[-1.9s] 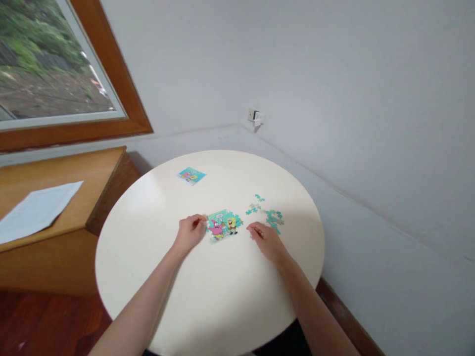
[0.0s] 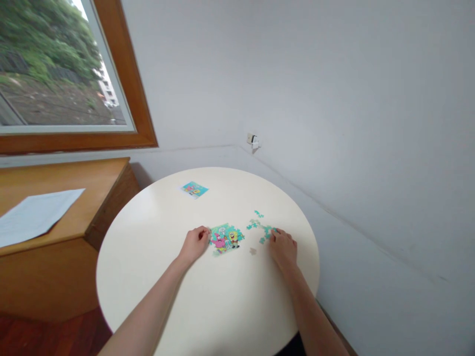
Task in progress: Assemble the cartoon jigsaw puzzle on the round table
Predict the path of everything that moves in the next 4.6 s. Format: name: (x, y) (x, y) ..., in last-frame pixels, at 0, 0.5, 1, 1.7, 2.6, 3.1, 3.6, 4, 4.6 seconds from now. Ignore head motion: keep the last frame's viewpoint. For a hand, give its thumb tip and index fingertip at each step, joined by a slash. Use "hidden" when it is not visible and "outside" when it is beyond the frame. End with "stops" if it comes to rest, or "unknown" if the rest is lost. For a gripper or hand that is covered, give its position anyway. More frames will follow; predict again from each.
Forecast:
teal jigsaw piece: hidden hidden (277, 230) (272, 230) (270, 225) (214, 237) (211, 244) stops
right hand: (274, 235)/(270, 232) (274, 229)/(276, 229) (278, 229)/(275, 231) (274, 231)/(274, 232) (271, 226)/(269, 227) (218, 238)/(213, 240) (214, 243)/(210, 248) (215, 243)/(211, 249) (217, 236)/(212, 237)

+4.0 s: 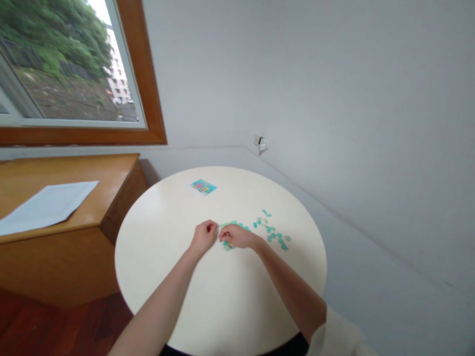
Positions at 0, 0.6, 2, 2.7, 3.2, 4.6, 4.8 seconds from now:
right hand: (225, 239)/(220, 244) (226, 232)/(222, 232) (267, 220)/(266, 214) (290, 212)/(281, 213) (278, 215)/(274, 218) (272, 221)/(268, 219) (274, 221)/(270, 217)

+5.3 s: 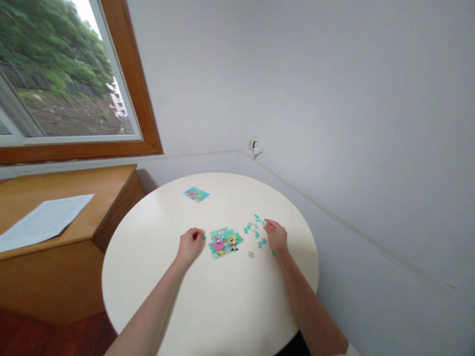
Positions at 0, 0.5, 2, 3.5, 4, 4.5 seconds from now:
pale green jigsaw piece: (264, 222) (258, 217) (212, 234) stops
right hand: (265, 226)/(263, 221) (260, 219)/(256, 216) (213, 237)/(210, 237) (213, 240)/(206, 239) stops

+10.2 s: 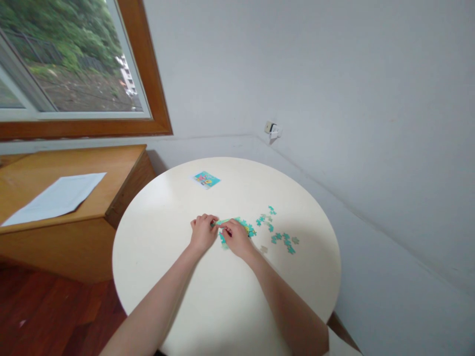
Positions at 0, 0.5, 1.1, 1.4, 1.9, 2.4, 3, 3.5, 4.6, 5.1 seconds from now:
right hand: (224, 230)/(217, 229) (223, 230)/(218, 232) (227, 226)/(221, 226) (228, 226)/(221, 225) (227, 226)/(221, 226) (228, 226)/(221, 226) (228, 226)/(222, 226) (227, 226)/(222, 226) (234, 223)/(229, 223) (234, 231)/(228, 224)

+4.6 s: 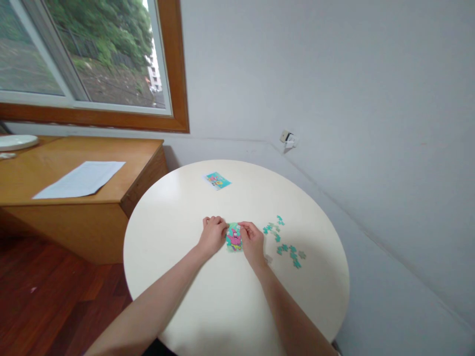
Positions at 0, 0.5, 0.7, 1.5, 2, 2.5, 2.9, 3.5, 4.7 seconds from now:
right hand: (241, 227)/(236, 226) (240, 234)/(234, 227) (240, 237)/(236, 227) (236, 237)/(237, 226) (236, 237)/(237, 226) unknown

